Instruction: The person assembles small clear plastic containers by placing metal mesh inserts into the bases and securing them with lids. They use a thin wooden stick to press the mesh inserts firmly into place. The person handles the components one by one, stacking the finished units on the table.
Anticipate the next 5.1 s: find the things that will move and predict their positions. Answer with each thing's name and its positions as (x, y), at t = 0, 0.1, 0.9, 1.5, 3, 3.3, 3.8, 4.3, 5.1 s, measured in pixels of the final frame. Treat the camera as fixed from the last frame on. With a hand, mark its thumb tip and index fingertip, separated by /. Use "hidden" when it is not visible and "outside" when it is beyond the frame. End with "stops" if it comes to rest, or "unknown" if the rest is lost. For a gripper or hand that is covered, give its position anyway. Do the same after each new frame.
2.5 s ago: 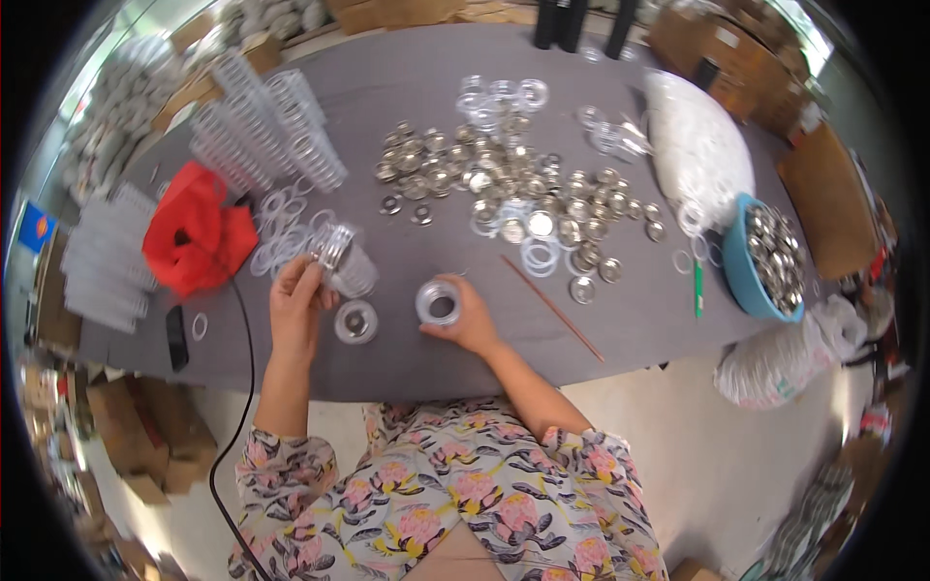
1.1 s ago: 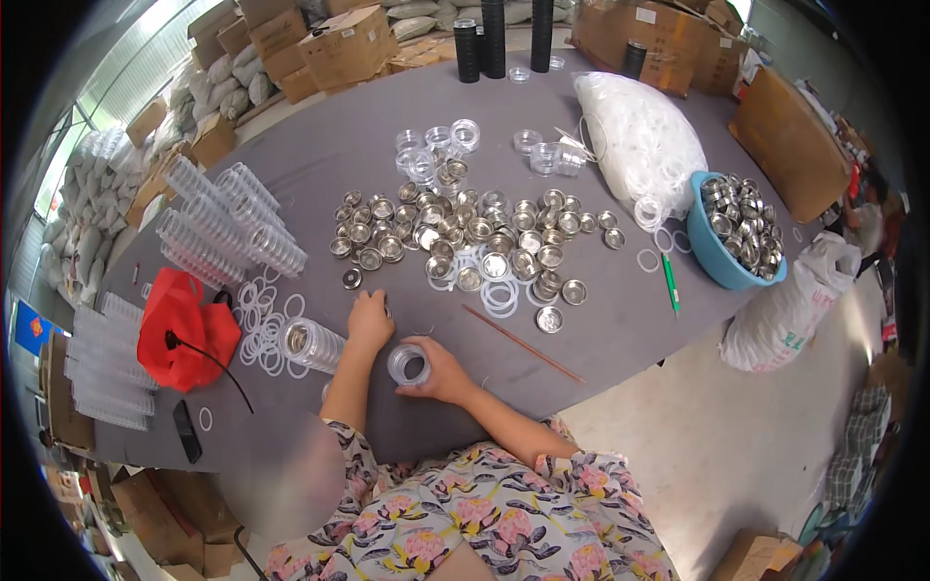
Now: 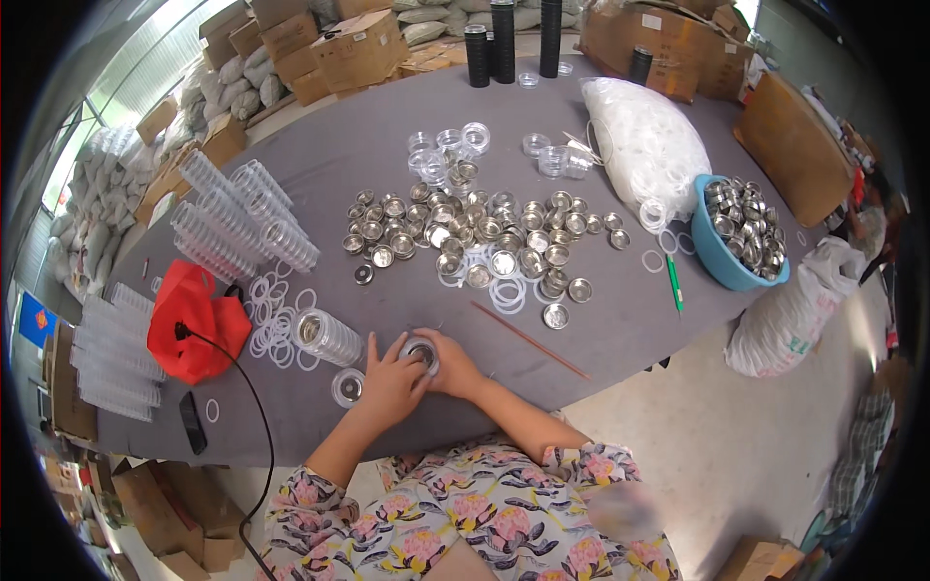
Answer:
clear plastic lid: (418, 354) (420, 354) (424, 356) (420, 355) (307, 394) (351, 386) stops
metal mesh insert: (418, 356) (420, 356) (423, 355) (417, 354) (307, 394) (349, 385) stops
left hand: (426, 383)/(424, 370) (427, 381)/(425, 369) (433, 378)/(431, 367) (428, 371)/(424, 360) (297, 395)/(298, 384) (369, 401)/(355, 386) (400, 390)/(392, 371) (445, 291)/(443, 274) (435, 382)/(437, 371)
right hand: (415, 381)/(416, 331) (416, 381)/(417, 330) (422, 384)/(421, 330) (421, 380)/(423, 328) (422, 384)/(426, 337) (424, 384)/(426, 336) (435, 390)/(436, 336) (442, 392)/(449, 333) (441, 391)/(448, 334)

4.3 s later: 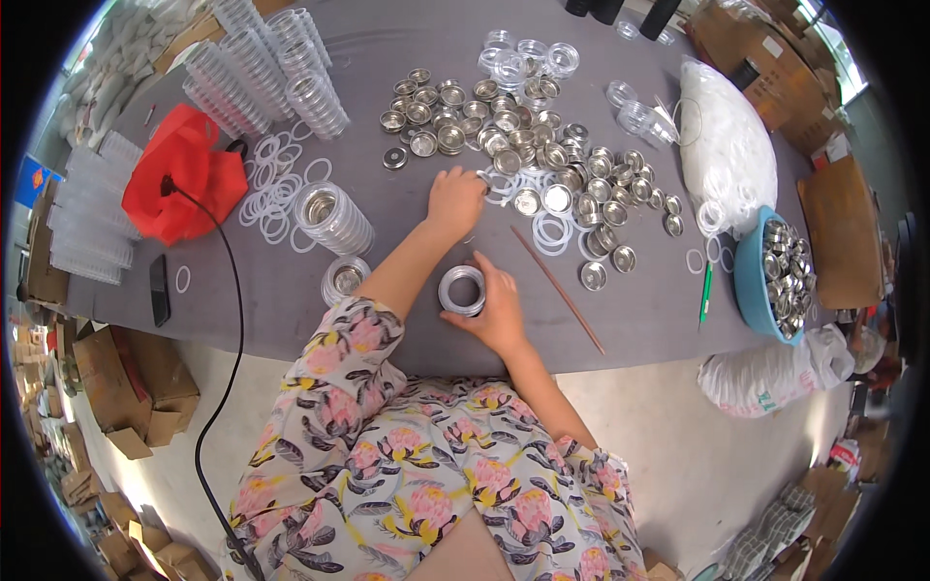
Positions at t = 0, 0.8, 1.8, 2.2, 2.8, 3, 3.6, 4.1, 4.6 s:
clear plastic lid: (462, 289) (463, 289) (461, 288) (431, 265) (289, 194) (313, 191) stops
metal mesh insert: hidden (458, 284) (463, 288) (431, 267) (289, 194) (313, 190) (314, 199) stops
metal mesh insert: (527, 200) (527, 200) (527, 200) (527, 200) (527, 200) (527, 200) (527, 199) (461, 250) (454, 290)
left hand: (481, 203)/(485, 185) (448, 305)/(455, 293) (458, 317)/(462, 301) (403, 260)/(420, 257) (264, 208)/(274, 191) (319, 210)/(316, 195) (511, 230)/(516, 213) (457, 274)/(462, 260) (449, 316)/(459, 297)

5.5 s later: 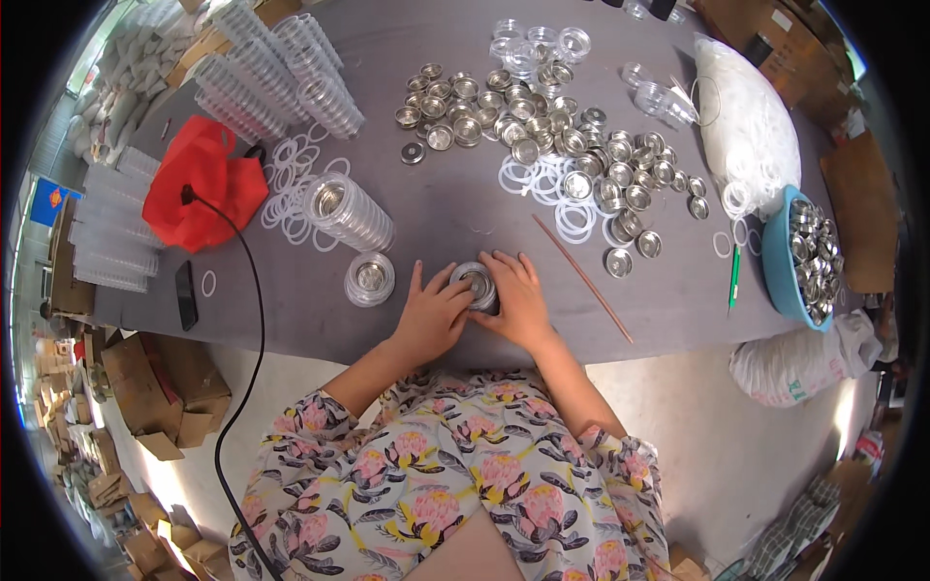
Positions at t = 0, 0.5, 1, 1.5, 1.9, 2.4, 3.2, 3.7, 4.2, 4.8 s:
tall stack of clear lids: (352, 214) (352, 214) (352, 214) (354, 210) (359, 212) (363, 202) (269, 130) (279, 103) stops
clear plastic lid: (472, 286) (469, 282) (327, 194) (336, 193) (345, 197) (351, 186) (232, 109) (262, 84) (274, 86) (261, 83)
metal mesh insert: (474, 286) (468, 280) (326, 194) (336, 193) (344, 196) (350, 186) (232, 108) (262, 83) (274, 86) (261, 83)
left hand: (464, 313)/(471, 295) (460, 305)/(465, 291) (343, 221)/(338, 201) (375, 247)/(336, 202) (374, 251)/(364, 212) (381, 244)/(366, 207) (307, 160)/(289, 136) (314, 124)/(285, 117) (319, 132)/(290, 118) (267, 96)/(262, 86)
right hand: (475, 312)/(485, 256) (479, 310)/(496, 250) (491, 296)/(507, 250) (494, 296)/(507, 252) (497, 297)/(506, 256) (497, 296)/(503, 265) stops

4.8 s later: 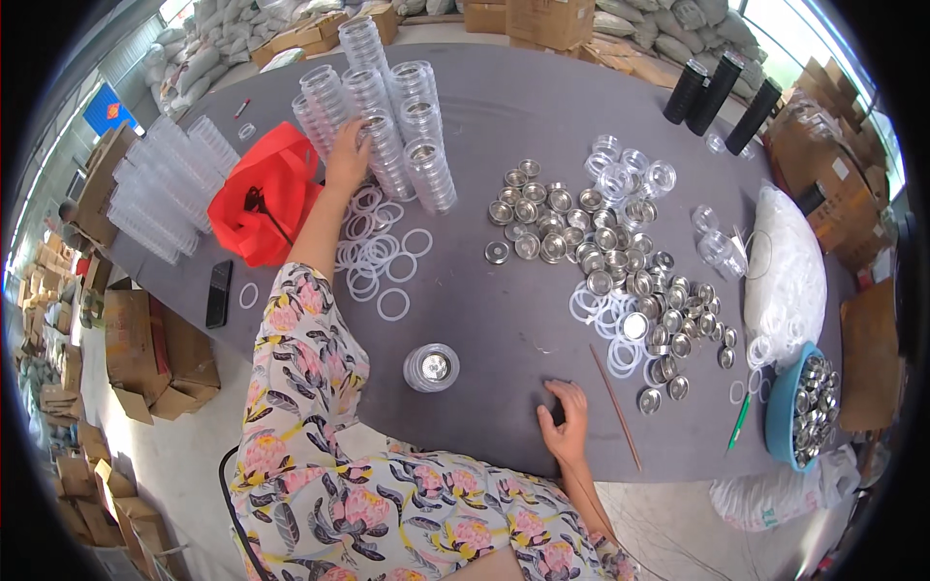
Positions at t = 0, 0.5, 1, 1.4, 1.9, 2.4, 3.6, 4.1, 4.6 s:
thin wooden stick: (616, 407) (616, 407) (616, 407) (616, 407) (616, 400) (625, 411) (588, 405) (590, 409) (590, 413)
clear plastic lid: (433, 366) (433, 366) (433, 366) (434, 356) (494, 392) (508, 398) (490, 388) stops
metal mesh insert: (434, 366) (434, 366) (434, 366) (435, 356) (494, 392) (508, 398) (490, 388) stops
white sealing ring: (392, 304) (392, 304) (392, 304) (392, 304) (392, 304) (392, 304) (394, 303) (495, 389) (492, 392)
left hand: (369, 136)/(367, 122) (364, 139)/(373, 122) (441, 388)/(435, 341) (434, 381)/(435, 357) (463, 370)/(486, 368) (494, 378)/(497, 381) (399, 316)/(393, 303) (467, 378)/(467, 369) (480, 407)/(486, 402)
right hand: (540, 409)/(549, 387) (540, 409)/(549, 388) (550, 401)/(557, 382) (601, 405)/(612, 387) (609, 409)/(620, 391) (617, 401)/(623, 393) (584, 401)/(589, 399) (581, 401)/(588, 405) (584, 397)/(592, 411)

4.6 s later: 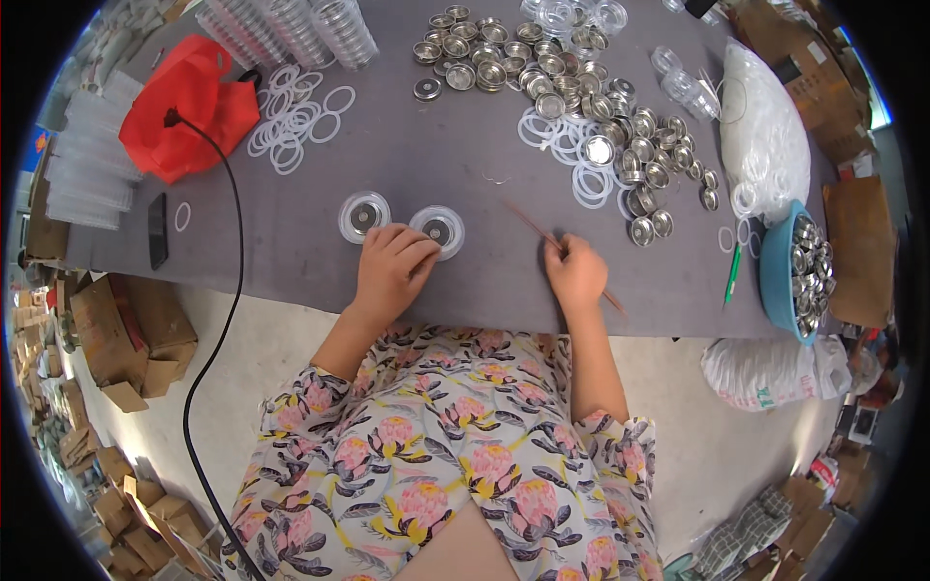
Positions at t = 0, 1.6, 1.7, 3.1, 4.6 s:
thin wooden stick: (562, 254) (533, 237) (529, 223) (582, 278) (485, 213)
clear plastic lid: (436, 232) (454, 260) (451, 259) (446, 260) hidden
clear plastic lid with metal insert: (365, 216) (365, 216) (365, 216) (400, 215) (458, 256)
metal mesh insert: (436, 232) (454, 260) (451, 259) (446, 260) hidden
white sealing ring: (436, 231) (452, 260) (449, 259) (446, 260) hidden
white sealing ring: hidden hidden hidden (374, 194) (458, 246)
left hand: (431, 258)/(435, 250) (475, 290)/(442, 228) (475, 289)/(442, 229) (374, 205)/(389, 191) (429, 250)/(443, 255)
right hand: (553, 237)/(565, 253) (498, 202)/(495, 263) (494, 199)/(487, 257) (561, 230)/(536, 277) (482, 224)/(475, 222)

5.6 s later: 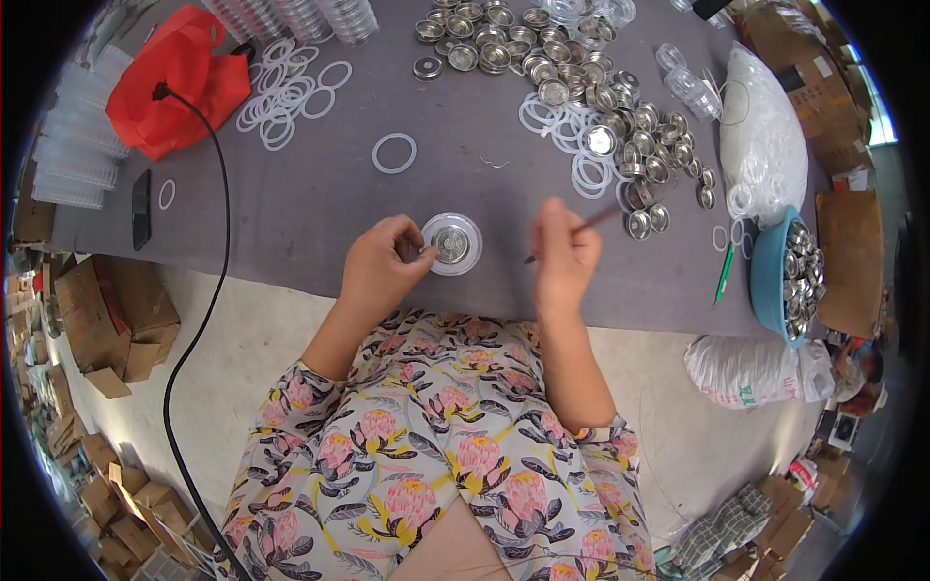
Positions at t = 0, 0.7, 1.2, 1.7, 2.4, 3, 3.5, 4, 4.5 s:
thin wooden stick: (589, 224) (536, 205) (564, 234) (536, 213) (516, 191) (490, 180) (533, 205) (497, 227) (487, 220)
clear plastic lid with metal insert: (452, 244) (451, 246) (454, 249) (454, 253) (458, 250) (456, 249) (460, 247) (435, 240) (435, 232)
white sealing ring: (452, 244) (450, 246) (453, 248) (454, 253) (457, 250) (456, 248) (460, 247) (434, 240) (435, 232)
left hand: (429, 255)/(416, 244) (465, 278)/(443, 212) (457, 288)/(441, 237) (468, 283)/(450, 217) (473, 280)/(448, 217) (474, 280)/(447, 216) (469, 279)/(443, 214) (454, 267)/(426, 201) (449, 256)/(437, 194)
right hand: (545, 201)/(532, 243) (496, 188)/(483, 256) (517, 205)/(504, 270) (476, 184)/(475, 235) (471, 171)/(478, 228) (457, 169)/(476, 231) (486, 187)/(482, 226) (463, 242)/(458, 254) (472, 237)/(464, 234)

